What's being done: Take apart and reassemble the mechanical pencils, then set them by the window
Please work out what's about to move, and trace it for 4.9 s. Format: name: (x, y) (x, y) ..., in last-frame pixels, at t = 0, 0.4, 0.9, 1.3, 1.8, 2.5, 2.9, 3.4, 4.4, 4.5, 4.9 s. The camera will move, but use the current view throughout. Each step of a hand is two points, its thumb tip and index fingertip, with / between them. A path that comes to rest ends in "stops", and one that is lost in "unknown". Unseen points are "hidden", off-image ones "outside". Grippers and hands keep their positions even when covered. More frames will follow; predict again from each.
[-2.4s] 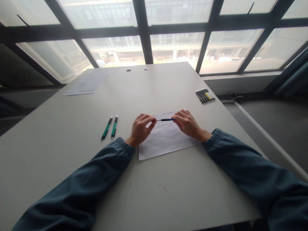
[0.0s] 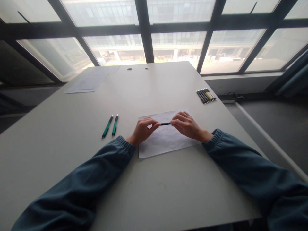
blue mechanical pencil: (170, 124) (170, 120) (170, 121) (170, 122) (170, 120) (170, 121) (169, 122) (169, 123) (167, 115) stops
left hand: (161, 125)/(159, 126) (160, 123)/(161, 120) (159, 122)/(158, 126) (159, 122)/(157, 127) (159, 123)/(158, 121) (161, 124)/(160, 122) (161, 125)/(160, 123) (161, 126)/(162, 123) (155, 119)/(155, 118) stops
right hand: (173, 125)/(169, 125) (174, 122)/(172, 122) (175, 123)/(171, 123) (174, 123)/(171, 123) (175, 122)/(172, 122) (174, 123)/(171, 123) (175, 124)/(170, 124) (174, 124)/(170, 125) (179, 115)/(178, 117) (179, 116)/(178, 118) (176, 117)/(178, 108)

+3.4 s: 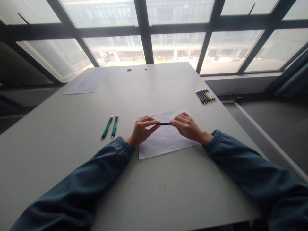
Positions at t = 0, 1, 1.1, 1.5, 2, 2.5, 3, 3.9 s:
blue mechanical pencil: (169, 124) (166, 115) (166, 115) (167, 116) (168, 120) stops
left hand: (160, 126)/(161, 124) (155, 120)/(155, 119) (155, 120)/(155, 119) (155, 120)/(155, 119) (158, 123)/(158, 120) (158, 123)/(159, 120) (154, 119)/(156, 119) (157, 121)/(158, 120)
right hand: (174, 125)/(170, 125) (179, 116)/(178, 117) (179, 116)/(178, 118) (175, 118)/(177, 109) (174, 122)/(175, 122) stops

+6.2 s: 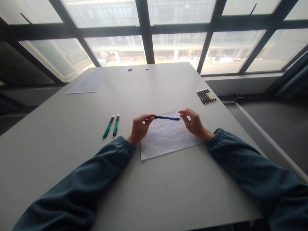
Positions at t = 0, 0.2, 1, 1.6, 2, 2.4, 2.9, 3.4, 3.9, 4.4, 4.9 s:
blue mechanical pencil: (167, 118) (165, 117) (184, 101) (198, 104) (198, 104) (198, 100) stops
left hand: (155, 117)/(156, 115) (152, 116)/(153, 114) (152, 117)/(152, 109) (153, 119)/(156, 120) unknown
right hand: (181, 115)/(178, 114) (180, 117)/(178, 119) (195, 106)/(195, 109) (203, 112)/(204, 113) (203, 110)/(203, 113) (204, 106)/(203, 108) (204, 104)/(204, 106) (204, 104)/(205, 106) (204, 104)/(205, 106) (205, 105)/(205, 107) (204, 107)/(203, 110)

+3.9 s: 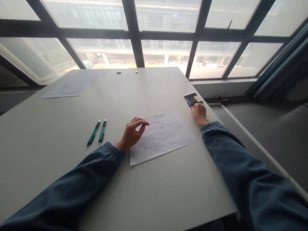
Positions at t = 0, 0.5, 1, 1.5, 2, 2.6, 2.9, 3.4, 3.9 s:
green mechanical pencil: (94, 133) (94, 133) (94, 133) (94, 133) (94, 133) (94, 132) (94, 131) (90, 127) (151, 122)
left hand: (145, 125)/(149, 125) (145, 125)/(149, 126) (149, 129)/(152, 130) (150, 130)/(153, 131) (151, 133)/(154, 132) (114, 114)/(116, 114) (101, 124)/(100, 122) (99, 111)/(99, 109) (142, 115)/(140, 113)
right hand: (192, 107)/(193, 109) (193, 108)/(193, 109) (192, 109)/(191, 112) (192, 109)/(190, 113) (177, 119)/(173, 119) (177, 119)/(174, 119) (177, 119)/(174, 119) (176, 119)/(174, 119) (173, 119)/(171, 119)

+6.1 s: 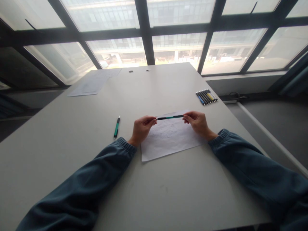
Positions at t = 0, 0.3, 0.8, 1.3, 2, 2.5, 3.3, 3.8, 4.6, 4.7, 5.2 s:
left hand: (157, 120)/(156, 119) (157, 120)/(157, 119) (157, 120)/(157, 120) (156, 120)/(156, 120) (156, 120)/(156, 121) (156, 120)/(156, 122) (156, 119)/(156, 123) stops
right hand: (183, 116)/(184, 116) (183, 116)/(183, 117) (183, 116)/(184, 118) (184, 116)/(184, 119) (183, 115)/(184, 119) (184, 116)/(185, 121) (183, 116)/(185, 122) stops

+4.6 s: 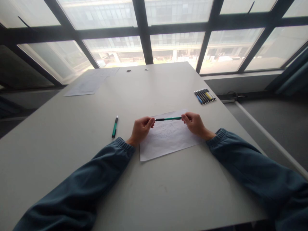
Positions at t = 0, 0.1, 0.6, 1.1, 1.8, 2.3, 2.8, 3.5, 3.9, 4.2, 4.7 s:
left hand: (154, 119)/(155, 124) (154, 119)/(155, 124) (154, 119)/(154, 125) (154, 119)/(154, 126) (153, 118)/(154, 125) (156, 121)/(156, 116) (155, 121)/(155, 121) (155, 122)/(154, 127) (157, 123)/(157, 119) (156, 122)/(156, 121) (155, 122)/(154, 129)

